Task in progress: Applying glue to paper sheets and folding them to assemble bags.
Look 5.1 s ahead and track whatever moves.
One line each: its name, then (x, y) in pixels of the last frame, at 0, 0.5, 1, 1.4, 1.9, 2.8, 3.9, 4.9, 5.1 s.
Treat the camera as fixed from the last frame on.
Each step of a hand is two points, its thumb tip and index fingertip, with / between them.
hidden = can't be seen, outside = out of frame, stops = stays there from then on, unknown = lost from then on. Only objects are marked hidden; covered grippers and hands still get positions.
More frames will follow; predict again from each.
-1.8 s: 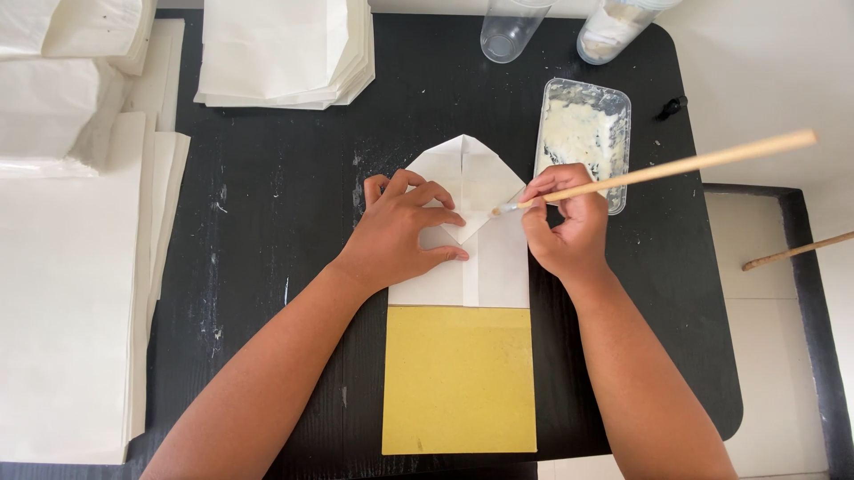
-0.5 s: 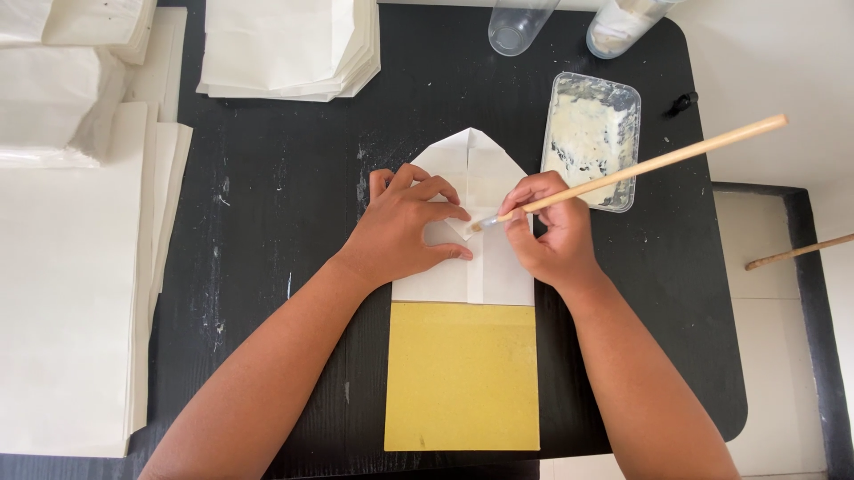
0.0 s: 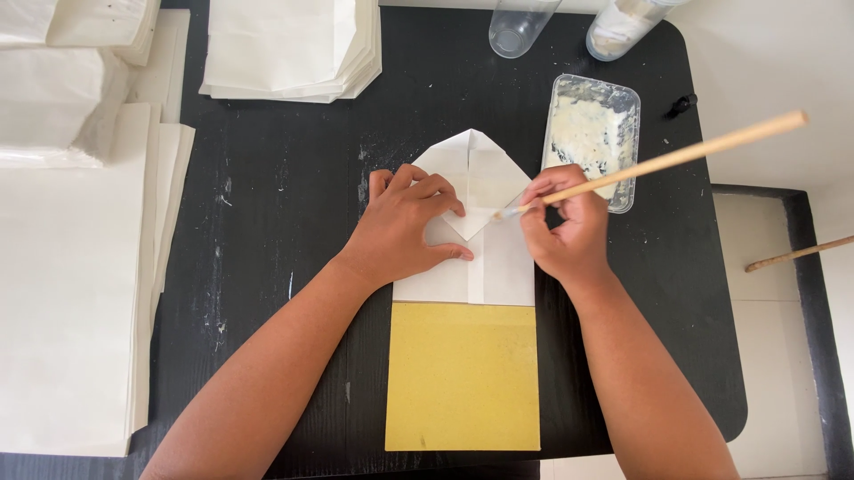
long wooden glue brush: (649, 167) (587, 200) (643, 160) (639, 160) (659, 172) (716, 166) (631, 181) (606, 178) (601, 176)
left hand: (468, 256)/(462, 217) (470, 259)/(457, 173) (472, 261)/(463, 189) (470, 258)/(461, 216) stops
right hand: (532, 198)/(531, 190) (485, 208)/(487, 203) (530, 196)/(535, 184) (526, 200)/(529, 190) (539, 194)/(540, 187) (650, 153)/(641, 147) (606, 181)/(597, 140) (628, 163)/(591, 132) (631, 158)/(604, 132)

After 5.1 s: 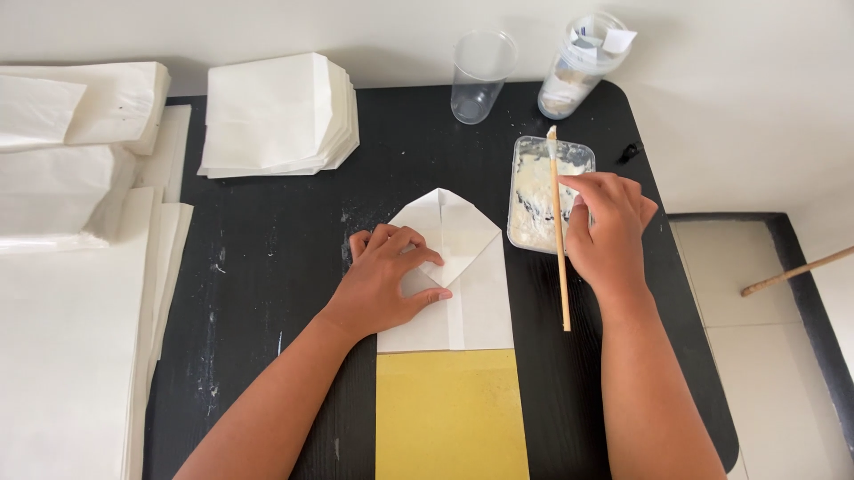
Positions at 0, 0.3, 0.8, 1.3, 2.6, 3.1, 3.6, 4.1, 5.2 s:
left hand: (445, 294)/(438, 266) (420, 286)/(434, 248) (416, 282)/(433, 251) (415, 283)/(435, 249) (422, 259)/(414, 252) (431, 268)/(417, 258) (432, 269)/(416, 252) (440, 273)/(419, 248) (466, 313)/(404, 262)
right hand: (585, 205)/(557, 185) (493, 278)/(466, 267) (464, 288)/(446, 259) (463, 281)/(446, 252) (458, 273)/(465, 258) (459, 272)/(467, 256) (459, 272)/(467, 256) (459, 274)/(467, 256) (469, 273)/(467, 258)

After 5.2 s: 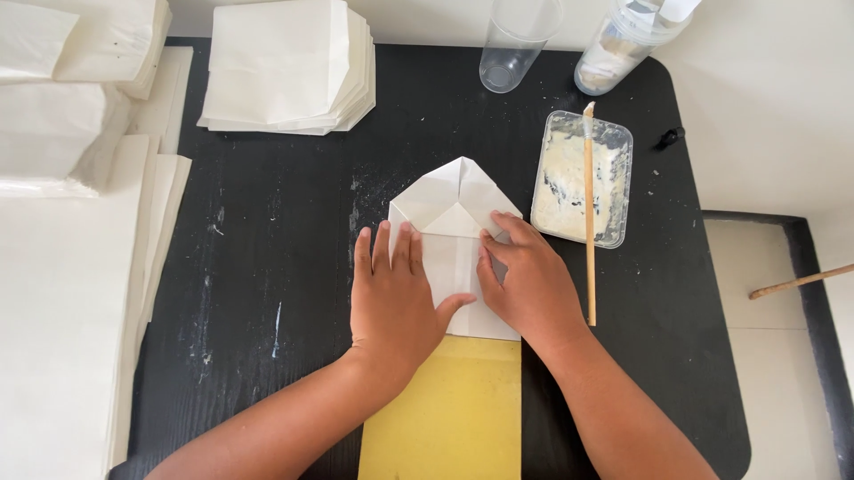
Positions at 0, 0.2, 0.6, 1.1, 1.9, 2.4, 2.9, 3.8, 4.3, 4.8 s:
long wooden glue brush: (590, 213) (590, 213) (590, 213) (590, 213) (589, 212) (750, 209) (743, 159) (720, 143) (722, 137) (725, 133)
left hand: (477, 298)/(413, 238) (488, 289)/(461, 216) (474, 265)/(457, 204) (473, 277)/(442, 215) (481, 286)/(472, 226) stops
right hand: (484, 255)/(482, 238) (484, 255)/(484, 236) (483, 253)/(482, 239) (478, 258)/(482, 239) (626, 209)/(582, 184) (652, 191)/(645, 182) (621, 174)/(625, 180) (610, 179)/(606, 185) (621, 177)/(614, 182) (615, 182)/(610, 188)

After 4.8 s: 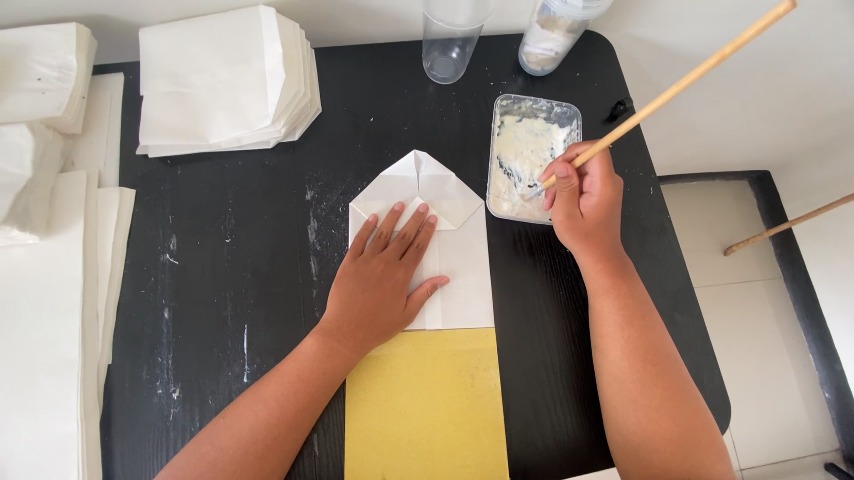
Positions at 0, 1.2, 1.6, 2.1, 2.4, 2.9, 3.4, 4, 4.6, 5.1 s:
long wooden glue brush: (662, 99) (692, 115) (666, 103) (590, 163) (617, 156) (617, 155) (579, 187) (566, 201) (563, 212) (551, 211)
white paper bag with yellow card insert: (422, 301) (422, 301) (422, 301) (419, 302) (426, 330) (439, 352) (452, 370) stops
left hand: (451, 280)/(434, 221) (451, 279)/(434, 220) (449, 276)/(434, 221) (403, 216)/(396, 189) (406, 231)/(404, 200) (457, 282)/(450, 229) (470, 306)/(458, 250) (479, 314)/(457, 250) stops
right hand: (565, 159)/(562, 166) (583, 150)/(579, 155) (573, 148)/(571, 156) (547, 167)/(539, 170) (552, 161)/(548, 161) (545, 164)/(549, 163) (468, 209)/(473, 201) (456, 214)/(458, 207) (448, 221)/(450, 215) (446, 223)/(443, 219)

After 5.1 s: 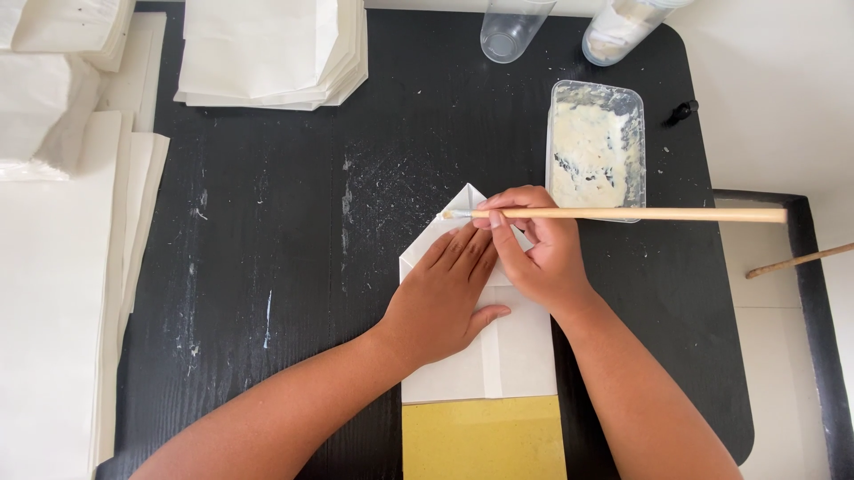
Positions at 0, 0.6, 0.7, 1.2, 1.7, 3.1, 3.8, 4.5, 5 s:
long wooden glue brush: (614, 213) (663, 222) (656, 217) (649, 229) (658, 220) (667, 232) (640, 221) (654, 213) (667, 214)
right hand: (494, 212)/(493, 207) (531, 191)/(535, 187) (528, 192)/(532, 187) (525, 200)/(534, 194) (528, 199)/(534, 196) (535, 196)/(543, 195) (514, 205)/(524, 207) (534, 188)/(538, 187) (535, 195)/(543, 202)

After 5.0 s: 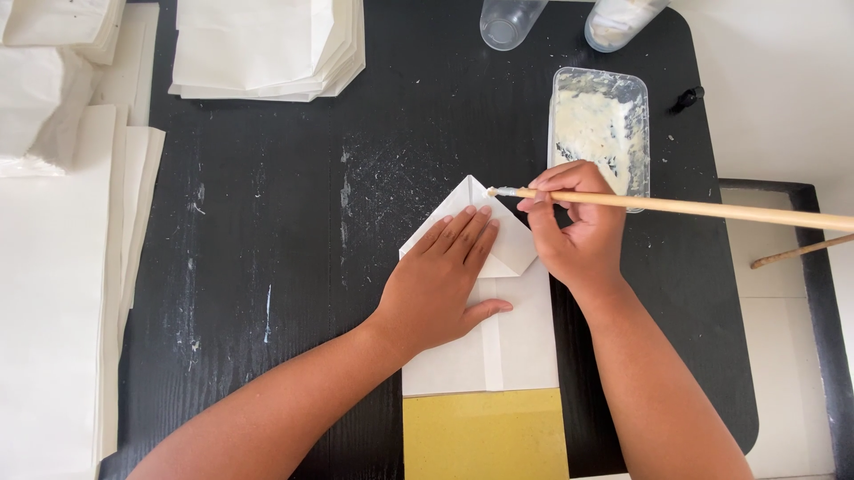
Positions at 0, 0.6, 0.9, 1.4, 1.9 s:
long wooden glue brush: (671, 205) (694, 183) (726, 180) (643, 178) (627, 171)
right hand: (535, 186)/(544, 194) (572, 191)/(572, 202) (669, 147)/(664, 146) (660, 153)/(639, 122) (650, 155)/(616, 132)

